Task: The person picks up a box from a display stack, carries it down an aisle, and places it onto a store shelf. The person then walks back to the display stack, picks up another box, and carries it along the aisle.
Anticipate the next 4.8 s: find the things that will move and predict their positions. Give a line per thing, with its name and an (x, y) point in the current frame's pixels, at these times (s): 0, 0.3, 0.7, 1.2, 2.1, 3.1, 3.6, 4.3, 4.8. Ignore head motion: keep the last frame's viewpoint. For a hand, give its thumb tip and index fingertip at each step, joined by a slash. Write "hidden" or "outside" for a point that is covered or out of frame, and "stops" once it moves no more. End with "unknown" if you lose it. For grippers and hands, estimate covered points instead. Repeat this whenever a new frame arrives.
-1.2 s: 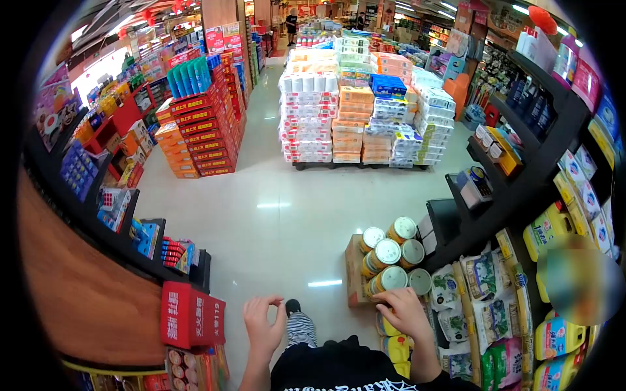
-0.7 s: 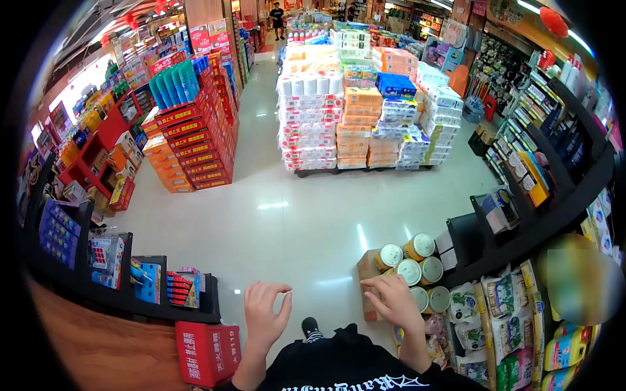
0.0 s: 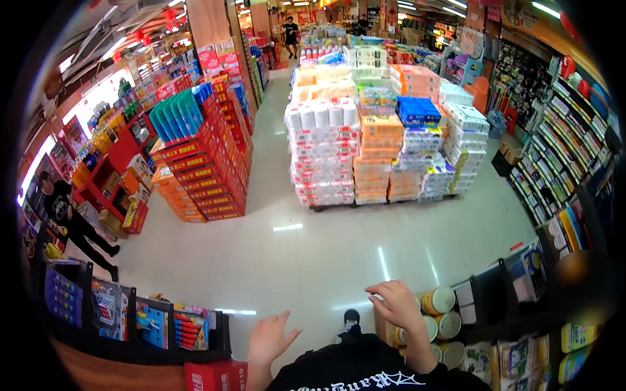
yellow, green and blue soap box: (369, 101) (369, 101) (369, 101) (369, 101) (369, 101) (368, 99) (367, 108) (401, 154) (389, 233)
left hand: (300, 330)/(286, 313) (335, 281)/(320, 266) (330, 253)/(317, 244) (315, 176)/(307, 169) (350, 131)/(343, 128) (365, 100)/(361, 90) (366, 105)/(361, 97) (403, 138)/(407, 144) (407, 207)/(408, 221)
right hand: (371, 299)/(370, 292) (397, 241)/(395, 237) (394, 217)/(392, 214) (374, 154)/(375, 151) (387, 111)/(387, 109) (374, 95)/(375, 87) (373, 103)/(373, 95) (407, 139)/(425, 146) (374, 229)/(381, 240)

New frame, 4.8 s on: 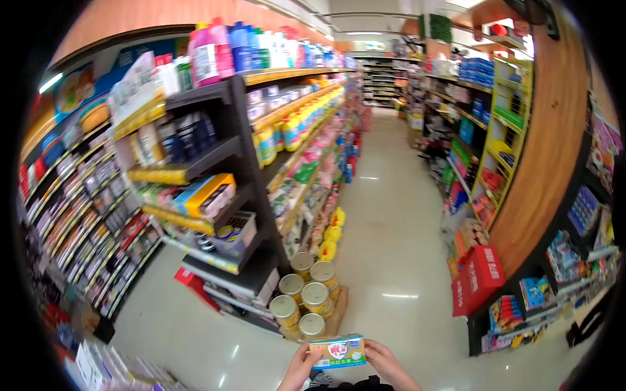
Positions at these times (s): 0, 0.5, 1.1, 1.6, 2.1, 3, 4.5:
yellow, green and blue soap box: (337, 352) (350, 283) (374, 252) (431, 223) (432, 209) (444, 202) (460, 297)
left hand: (316, 352)/(319, 345) (331, 285)/(328, 269) (364, 247)/(361, 242) (419, 220)/(414, 213) (422, 201)/(419, 197) (436, 194)/(439, 188) (450, 292)/(452, 277)
right hand: (362, 349)/(355, 343) (370, 283)/(373, 273) (392, 252)/(394, 248) (447, 216)/(445, 214) (443, 204)/(444, 203) (455, 200)/(462, 196) (483, 303)/(477, 298)

